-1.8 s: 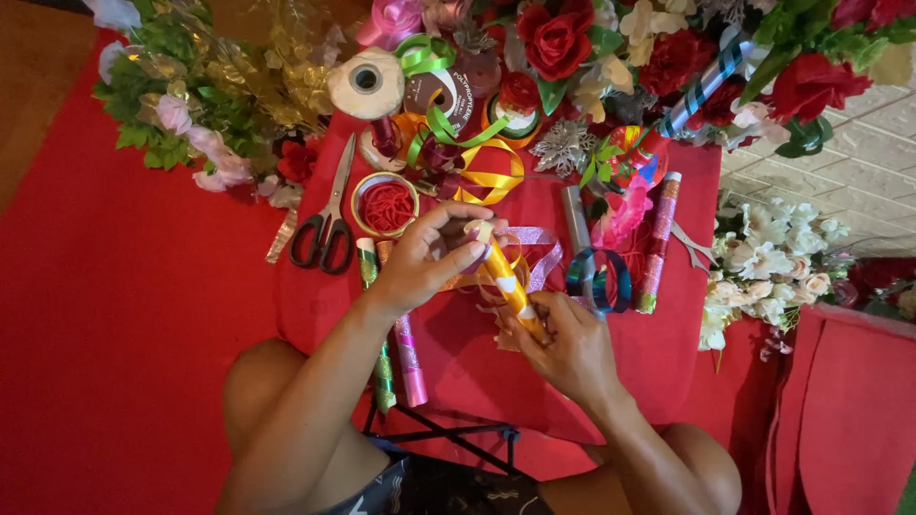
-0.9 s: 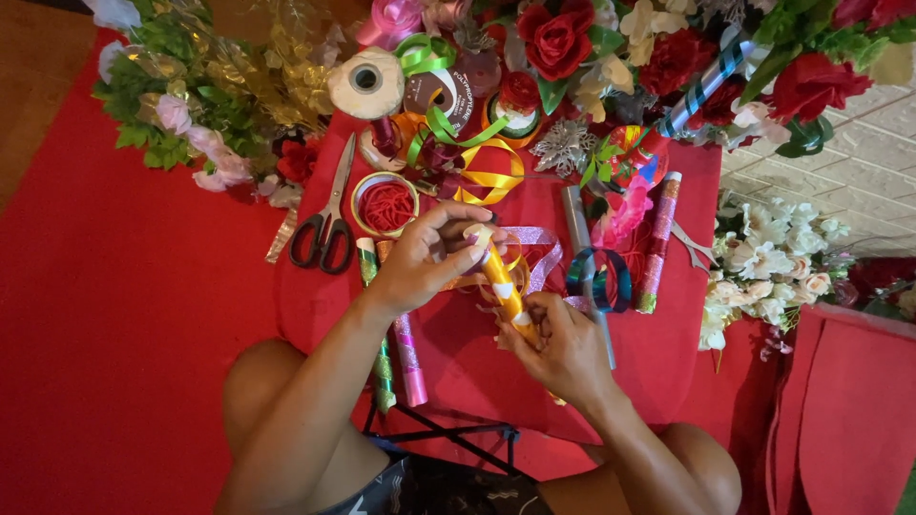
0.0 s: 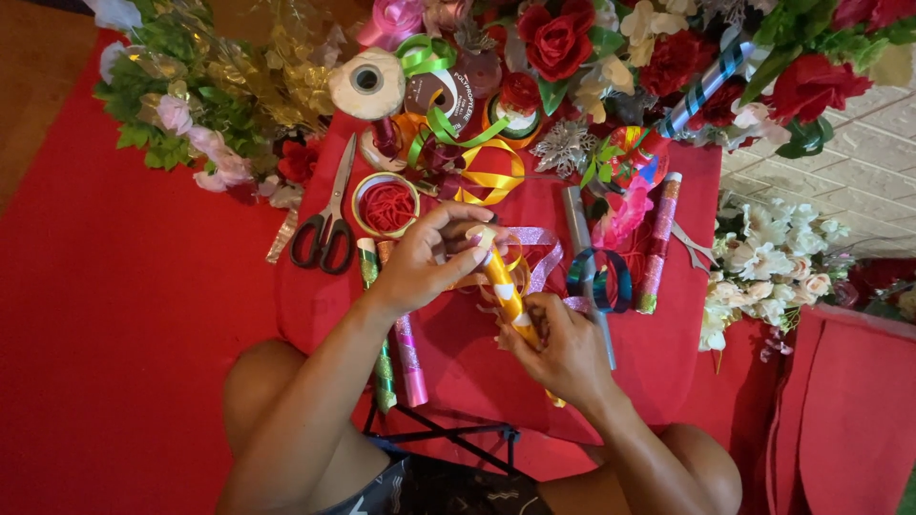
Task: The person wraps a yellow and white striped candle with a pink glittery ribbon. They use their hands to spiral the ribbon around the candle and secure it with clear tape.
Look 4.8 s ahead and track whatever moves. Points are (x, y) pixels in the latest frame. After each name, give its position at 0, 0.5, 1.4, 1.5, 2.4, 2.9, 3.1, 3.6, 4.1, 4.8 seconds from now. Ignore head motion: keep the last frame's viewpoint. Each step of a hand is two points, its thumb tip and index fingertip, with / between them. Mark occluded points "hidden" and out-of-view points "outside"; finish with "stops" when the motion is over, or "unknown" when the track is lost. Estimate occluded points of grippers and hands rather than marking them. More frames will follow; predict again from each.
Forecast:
yellow and white striped candle: (517, 315) (516, 314) (514, 316) (514, 316) (523, 305) (507, 330) (493, 345) (495, 342) (507, 339) (510, 331)
left hand: (489, 260)/(495, 216) (488, 256)/(491, 213) (494, 252)/(485, 207) (494, 252)/(485, 207) (492, 254)/(487, 204) (478, 269)/(486, 205) (472, 278)/(491, 215) (471, 272)/(494, 213) (468, 265)/(487, 211) (473, 258)/(484, 213)
right hand: (506, 331)/(524, 305) (505, 331)/(523, 306) (500, 331)/(518, 306) (501, 330)/(519, 306) (513, 318)/(533, 296) (500, 367)/(507, 326) (497, 391)/(489, 356) (498, 380)/(486, 353) (510, 378)/(498, 361) (519, 359)/(506, 353)

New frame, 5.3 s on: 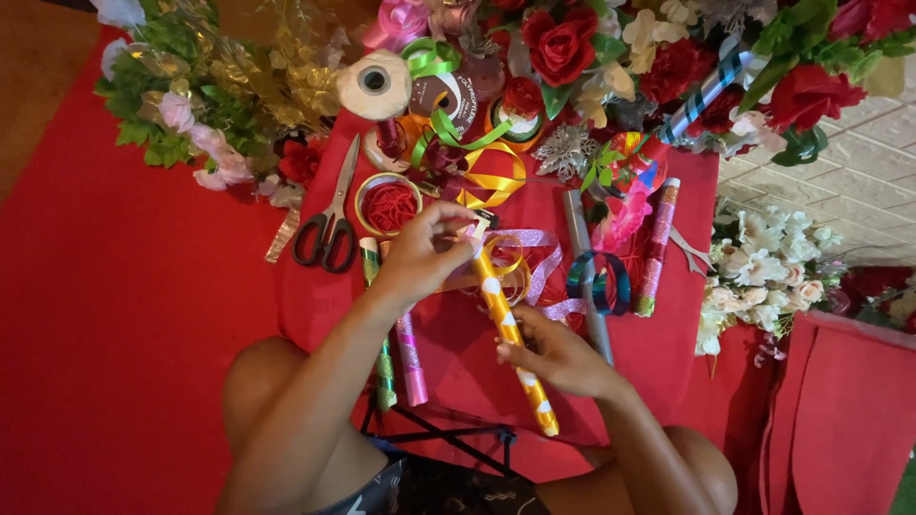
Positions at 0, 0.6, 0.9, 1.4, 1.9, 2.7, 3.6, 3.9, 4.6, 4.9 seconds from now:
yellow and white striped candle: (510, 329) (508, 330) (509, 330) (509, 330) (514, 333) (511, 339) (518, 344) (520, 348) (518, 363) (496, 404)
pink glittery ribbon: (547, 257) (548, 258) (548, 259) (549, 259) (550, 257) (548, 258) (538, 242) stops
left hand: (472, 246)/(473, 211) (471, 246)/(469, 211) (472, 244)/(470, 210) (473, 244)/(469, 210) (491, 274)/(498, 224) (491, 279)/(503, 233) (501, 296)/(512, 236) (504, 300)/(515, 236) (511, 312)/(525, 243) (518, 358)/(545, 298)
right hand: (506, 349)/(496, 327) (498, 354)/(494, 332) (495, 352)/(492, 330) (496, 353)/(492, 329) (511, 370)/(511, 348) (512, 381)/(512, 364) (495, 338)/(511, 288) (502, 330)/(512, 280) (538, 323)/(523, 278) (531, 353)/(523, 333)

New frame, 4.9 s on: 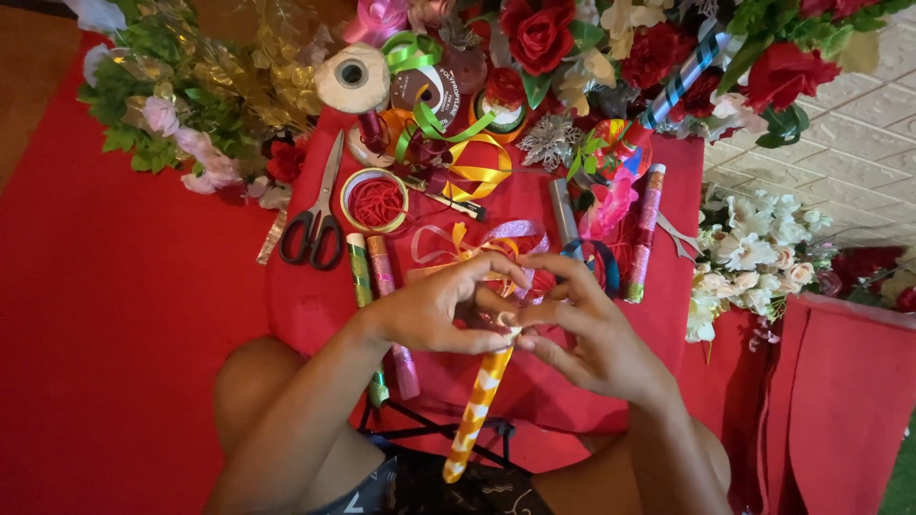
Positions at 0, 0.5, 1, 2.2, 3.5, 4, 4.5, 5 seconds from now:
yellow and white striped candle: (482, 393) (469, 397) (497, 301) (511, 283) stops
pink glittery ribbon: (518, 237) (518, 238) (526, 239) (521, 235) (504, 232) (500, 232) (493, 233) (488, 236)
left hand: (503, 347)/(528, 287) (505, 357)/(529, 304) (464, 233)/(456, 182) (468, 238)/(448, 191) (471, 247)/(448, 194) (472, 246)/(447, 195) (474, 248)/(449, 188) (482, 249)/(476, 216)
right hand: (516, 342)/(506, 322) (518, 353)/(513, 343) (488, 352)/(506, 293) (502, 328)/(508, 293) (520, 319)/(517, 289) (515, 320)/(513, 292) (523, 316)/(509, 288) (525, 308)/(501, 289)

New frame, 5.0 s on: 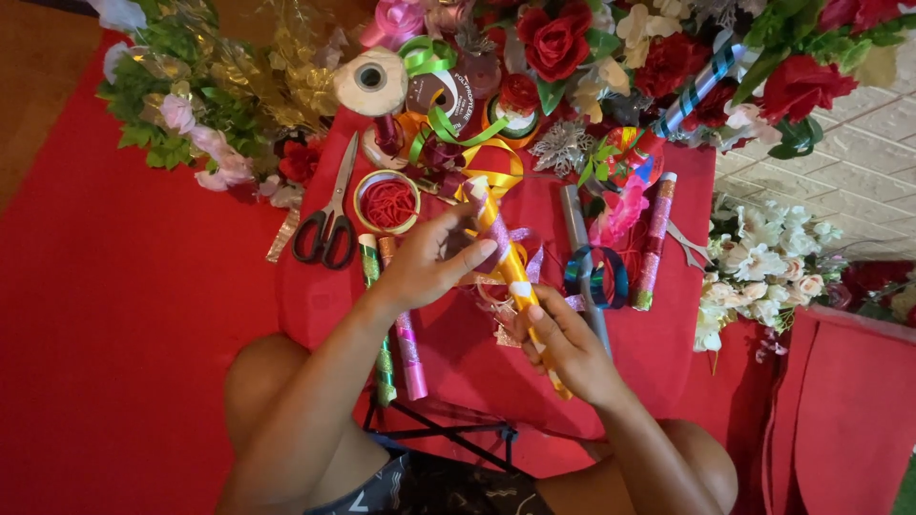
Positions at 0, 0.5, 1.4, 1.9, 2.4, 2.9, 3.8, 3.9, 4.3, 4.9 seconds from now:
left hand: (494, 250)/(489, 218) (495, 248)/(492, 222) (501, 272)/(485, 219) (504, 276)/(488, 222) (506, 278)/(488, 222) (506, 277)/(489, 220) (505, 276)/(501, 241) (508, 275)/(505, 241) (512, 282)/(509, 244) (507, 278)/(500, 243)
right hand: (534, 311)/(511, 291) (513, 325)/(520, 296) (527, 319)/(522, 293) (528, 320)/(523, 291) (519, 325)/(530, 293) (526, 320)/(517, 292) (528, 323)/(530, 291) (528, 322)/(527, 293) (528, 322)/(526, 292) (528, 322)/(517, 291)

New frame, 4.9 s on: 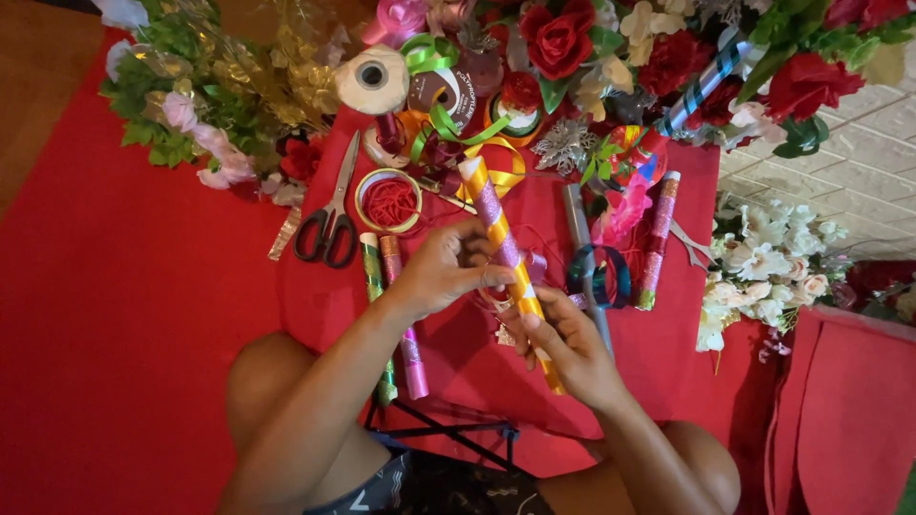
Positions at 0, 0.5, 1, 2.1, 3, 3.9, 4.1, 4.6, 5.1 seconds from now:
yellow and white striped candle: (517, 273) (512, 262) (512, 259) (513, 254) (517, 244) (514, 245) stops
left hand: (509, 279)/(502, 243) (504, 267)/(495, 235) (507, 272)/(506, 240) (508, 270)/(505, 239) (506, 254)/(501, 236) (518, 264)/(511, 235) (521, 271)/(513, 238) (521, 270)/(511, 238) (510, 268)/(502, 238)
right hand: (530, 323)/(519, 291) (523, 324)/(526, 295) (527, 319)/(518, 292) (529, 322)/(523, 291) (527, 320)/(540, 285) (525, 321)/(534, 291) (523, 323)/(534, 290) (525, 325)/(544, 292) (528, 324)/(542, 295)

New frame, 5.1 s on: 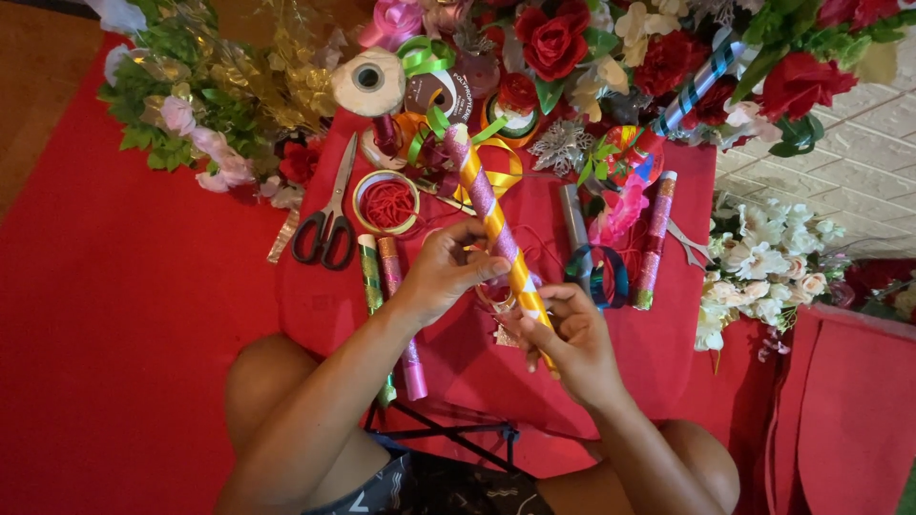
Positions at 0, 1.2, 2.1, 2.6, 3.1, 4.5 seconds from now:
yellow and white striped candle: (507, 249) (501, 248) (495, 230) stops
pink glittery ribbon: (502, 240) (483, 208) (474, 192) (474, 192) (469, 194) (477, 195)
left hand: (507, 269)/(498, 239) (506, 269)/(493, 232) (503, 263)/(490, 221) (503, 266)/(491, 230) (508, 259)/(494, 235) (510, 276)/(497, 240)
right hand: (525, 324)/(539, 295) (524, 327)/(523, 295) (526, 318)/(533, 289) (531, 318)/(526, 294) (521, 327)/(517, 290) (527, 314)/(514, 293)

